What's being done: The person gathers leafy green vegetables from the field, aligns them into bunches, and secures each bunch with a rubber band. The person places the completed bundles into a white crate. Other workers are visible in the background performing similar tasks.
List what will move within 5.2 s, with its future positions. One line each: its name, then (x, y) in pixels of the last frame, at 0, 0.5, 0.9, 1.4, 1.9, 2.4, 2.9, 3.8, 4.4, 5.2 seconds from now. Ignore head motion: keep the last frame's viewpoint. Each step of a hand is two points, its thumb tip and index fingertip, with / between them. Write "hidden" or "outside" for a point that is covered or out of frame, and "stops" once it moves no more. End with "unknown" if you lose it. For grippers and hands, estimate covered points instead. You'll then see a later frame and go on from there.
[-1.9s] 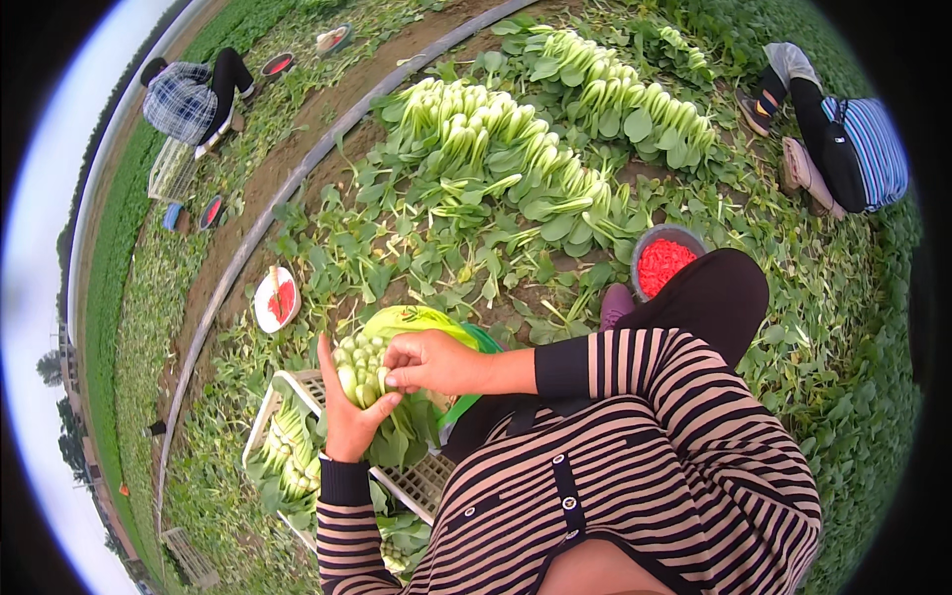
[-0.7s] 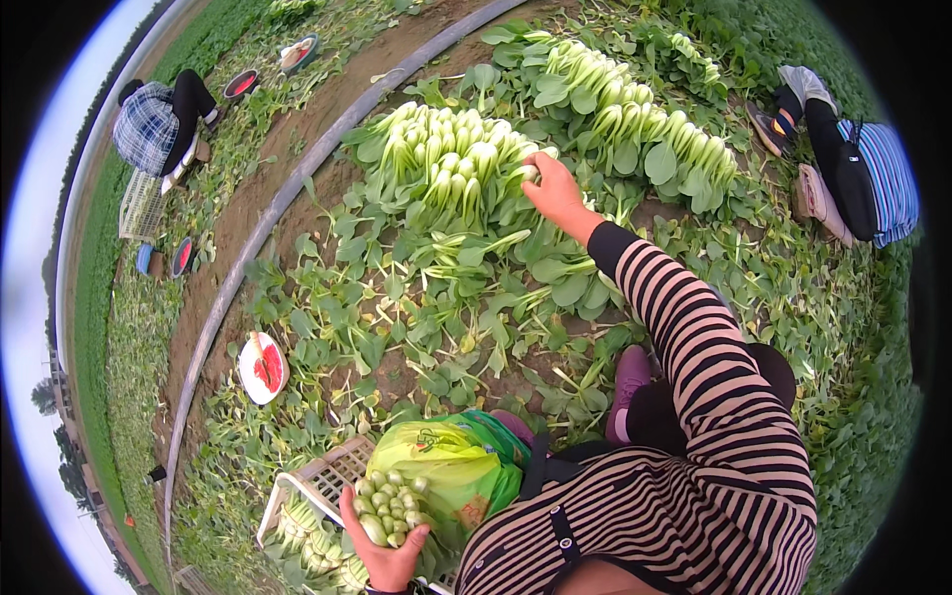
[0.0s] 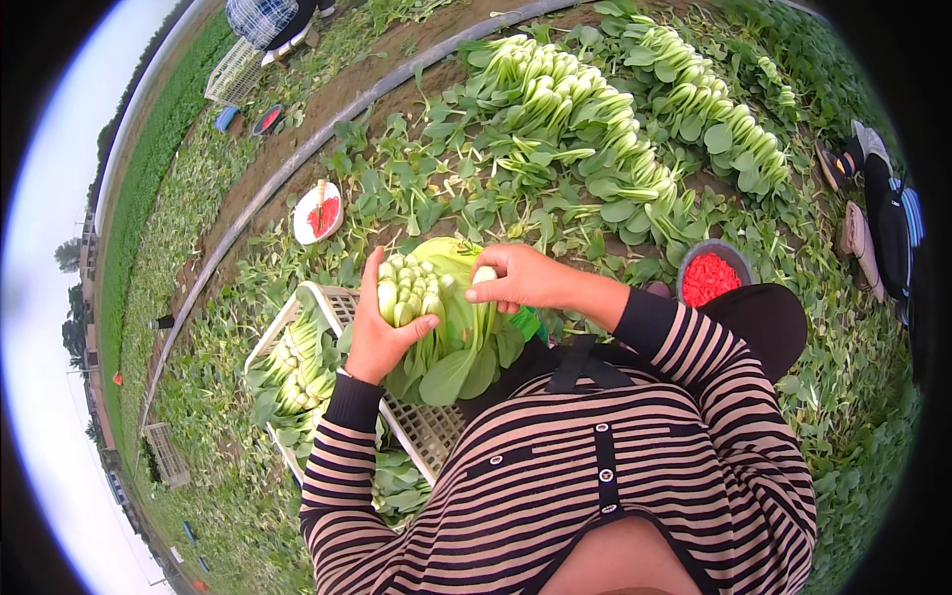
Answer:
bunch of bok choy: (412, 297) (412, 311) (411, 306) (416, 301) (416, 303) (417, 304) (411, 326) (419, 295) stops
single bok choy: (476, 320) (458, 327) (445, 321) hidden hidden hidden hidden hidden hidden hidden
slender bok choy: hidden hidden hidden hidden hidden hidden (612, 132) (536, 222) (440, 344) hidden
left hand: (438, 321)/(377, 249) (423, 323)/(366, 253) (422, 321)/(383, 243) (426, 327)/(395, 245) (428, 331)/(390, 261) (434, 334)/(391, 268) (430, 355)/(385, 295) (440, 319)/(392, 255) (436, 317)/(384, 253) (448, 332)/(386, 244)
right hand: (467, 295)/(473, 285) (457, 310)/(457, 293) (441, 304)/(448, 279) (445, 316)/(440, 262) (440, 315)/(423, 258) (533, 199)/(532, 189) (623, 136)/(631, 130) (548, 176)/(543, 178) (453, 334)/(445, 311) (446, 320)/(449, 307)

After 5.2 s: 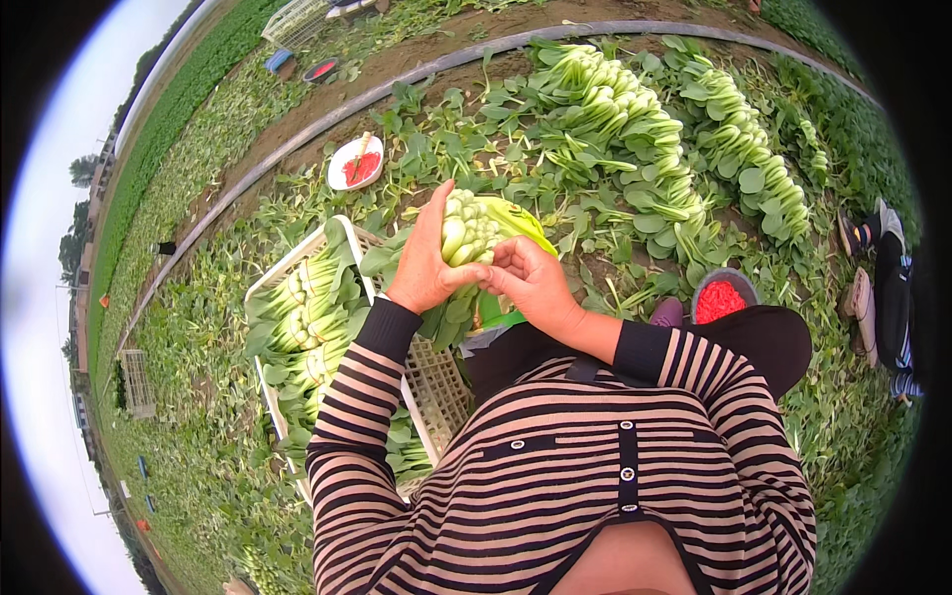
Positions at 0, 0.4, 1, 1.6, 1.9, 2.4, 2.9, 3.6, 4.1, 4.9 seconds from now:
bunch of bok choy: (466, 238) (456, 240) (451, 263) (469, 242) (476, 249) (468, 236) (462, 242) (456, 243) (457, 245) (444, 273)
single bok choy: hidden hidden (659, 156) (673, 179) (603, 199) (526, 232) (505, 313) (465, 285) hidden hidden
left hand: (492, 277)/(447, 183) (472, 277)/(431, 189) (463, 307)/(425, 222) (488, 284)/(460, 197) (500, 279)/(467, 194) (485, 271)/(452, 182) (474, 275)/(441, 184) (473, 282)/(424, 179) (468, 286)/(435, 192) (457, 316)/(419, 231)
right hand: (488, 270)/(493, 259) (471, 270)/(483, 270) (667, 156)/(675, 162) (681, 160)/(692, 159) (605, 181)/(605, 157) (541, 246)/(535, 221) (504, 289)/(499, 272) (476, 273)/(478, 264) (490, 266)/(490, 262) (665, 133)/(676, 145)

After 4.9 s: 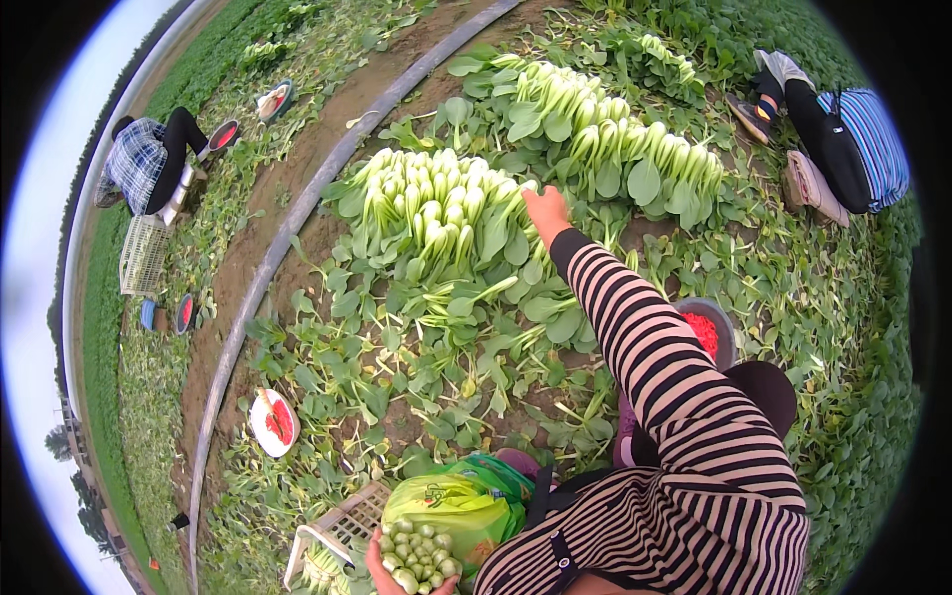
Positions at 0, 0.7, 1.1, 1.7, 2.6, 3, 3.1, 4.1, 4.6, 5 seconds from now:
bunch of bok choy: (416, 556) (415, 537) (411, 542) (416, 543) (414, 544) (364, 578) (367, 576) (417, 553) (422, 544) (429, 535)
broad-leaf bok choy: (513, 210) (510, 299) (490, 541) (456, 548) (449, 548) hidden hidden hidden hidden hidden
left hand: (450, 578)/(373, 538) (454, 560)/(354, 513) (444, 559)/(346, 517) (439, 565)/(340, 513) (434, 579)/(372, 506) outside/(311, 567) (392, 590)/(333, 576) (448, 571)/(373, 534) (454, 565)/(378, 524) (454, 549)/(379, 513)
right hand: (524, 191)/(543, 190) (525, 262)/(519, 239) (474, 529)/(457, 503) (452, 542)/(439, 515) (450, 553)/(430, 500) (407, 580)/(362, 536) (407, 574)/(361, 530) (659, 326)/(662, 323) (670, 332)/(670, 332) (691, 313)/(691, 308)

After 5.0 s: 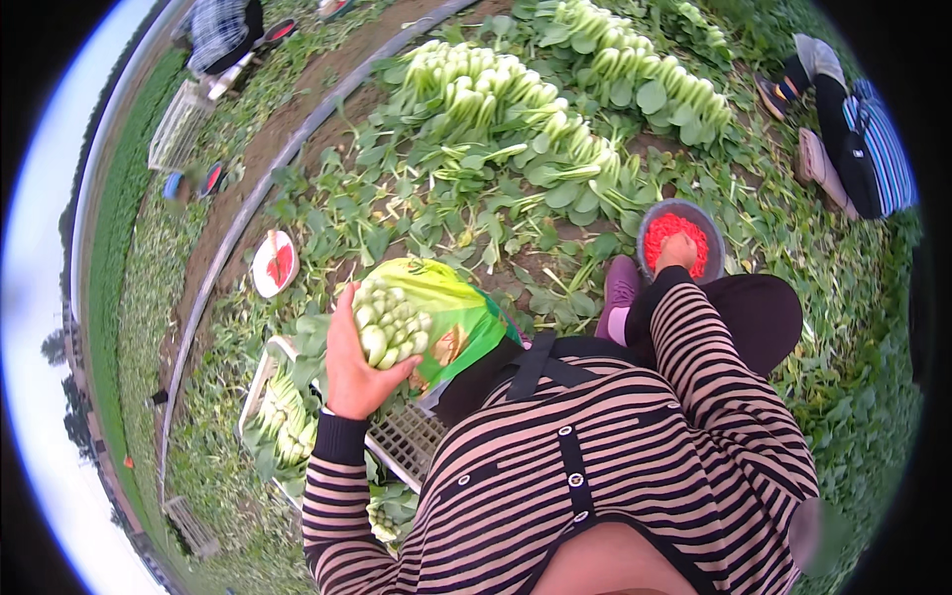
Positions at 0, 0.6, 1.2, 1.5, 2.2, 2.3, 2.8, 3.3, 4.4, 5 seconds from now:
bunch of bok choy: (387, 327) (386, 327) (389, 330) (378, 346) (396, 327) (391, 327) (385, 323) (381, 319) (371, 335) (345, 364)
red rubber band: (677, 238) (368, 256) (356, 290) (365, 308) (384, 343) (379, 346) (376, 353) (372, 347) (369, 349) (387, 356)
left hand: (408, 359)/(345, 285) (417, 357)/(349, 285) (417, 352)/(358, 288) (412, 350)/(364, 291) (413, 355)/(365, 289) (411, 360)/(360, 292) (411, 360)/(354, 287) (412, 352)/(336, 289) (392, 360)/(321, 308) (386, 397)/(289, 320)
right hand: (674, 231)/(675, 228) (372, 259)/(373, 249) (348, 277)/(346, 278) (343, 352)/(336, 347) (432, 346)/(408, 293) (428, 351)/(404, 291) (403, 307)/(390, 267) (403, 251)/(397, 278) (391, 374)/(354, 282) (365, 285)/(309, 272)

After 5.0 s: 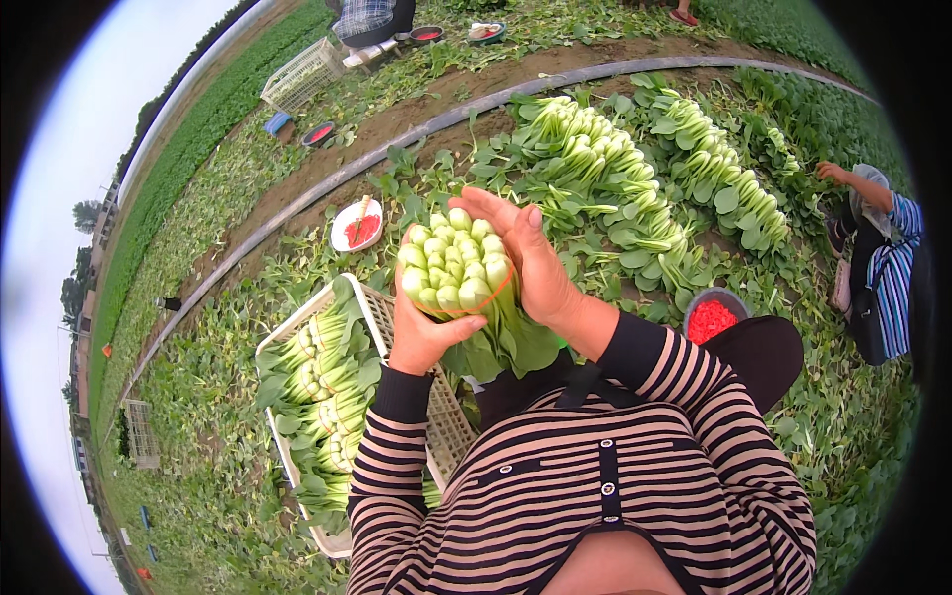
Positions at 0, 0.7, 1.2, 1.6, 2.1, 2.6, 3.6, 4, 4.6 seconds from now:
bunch of bok choy: (463, 278) (467, 330) (461, 339) (476, 342) (492, 335) (474, 300) (421, 385) (389, 465) (373, 511)
red rubber band: (495, 292) (426, 295) (425, 314) (450, 300) (460, 300) (484, 301) (434, 399) (379, 441) (349, 505)
left hand: (483, 323)/(417, 232) (427, 325)/(450, 282) (422, 331)/(448, 292) (410, 321)/(450, 285) (430, 323)/(467, 287) (489, 322)/(466, 266) (473, 389)/(403, 327) (419, 442)/(398, 402) (365, 500)/(378, 489)
right hand: (534, 207)/(468, 195) (461, 294)/(451, 258) (459, 311)/(464, 285) (478, 318)/(446, 265) (490, 298)/(468, 260) (483, 317)/(469, 222) (462, 350)/(425, 280) (435, 436)/(416, 383) (491, 312)/(483, 319)

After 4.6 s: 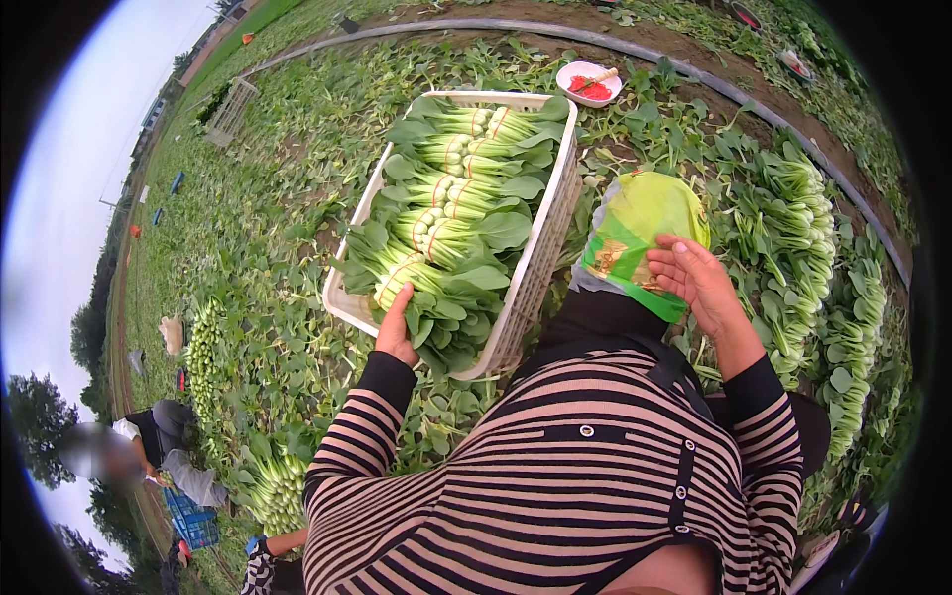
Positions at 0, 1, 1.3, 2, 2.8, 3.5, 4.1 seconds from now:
bunch of bok choy: (428, 297) (462, 271) (458, 275) (458, 275) (458, 275) (458, 275) hidden
red rubber band: (399, 275) (430, 269) (426, 273) (426, 273) (426, 273) (426, 273) hidden
left hand: (409, 284)/(427, 286) (449, 260)/(459, 265) (445, 281)/(447, 299) (395, 250)/(394, 276) (389, 247)/(404, 250) (382, 253)/(394, 268) (516, 124)/(501, 95)
right hand: (678, 243)/(659, 241) (694, 269)/(678, 270) (692, 263)/(678, 265) (706, 276)/(692, 277) (699, 278)/(685, 280) (695, 276)/(682, 277) (701, 283)/(690, 282)

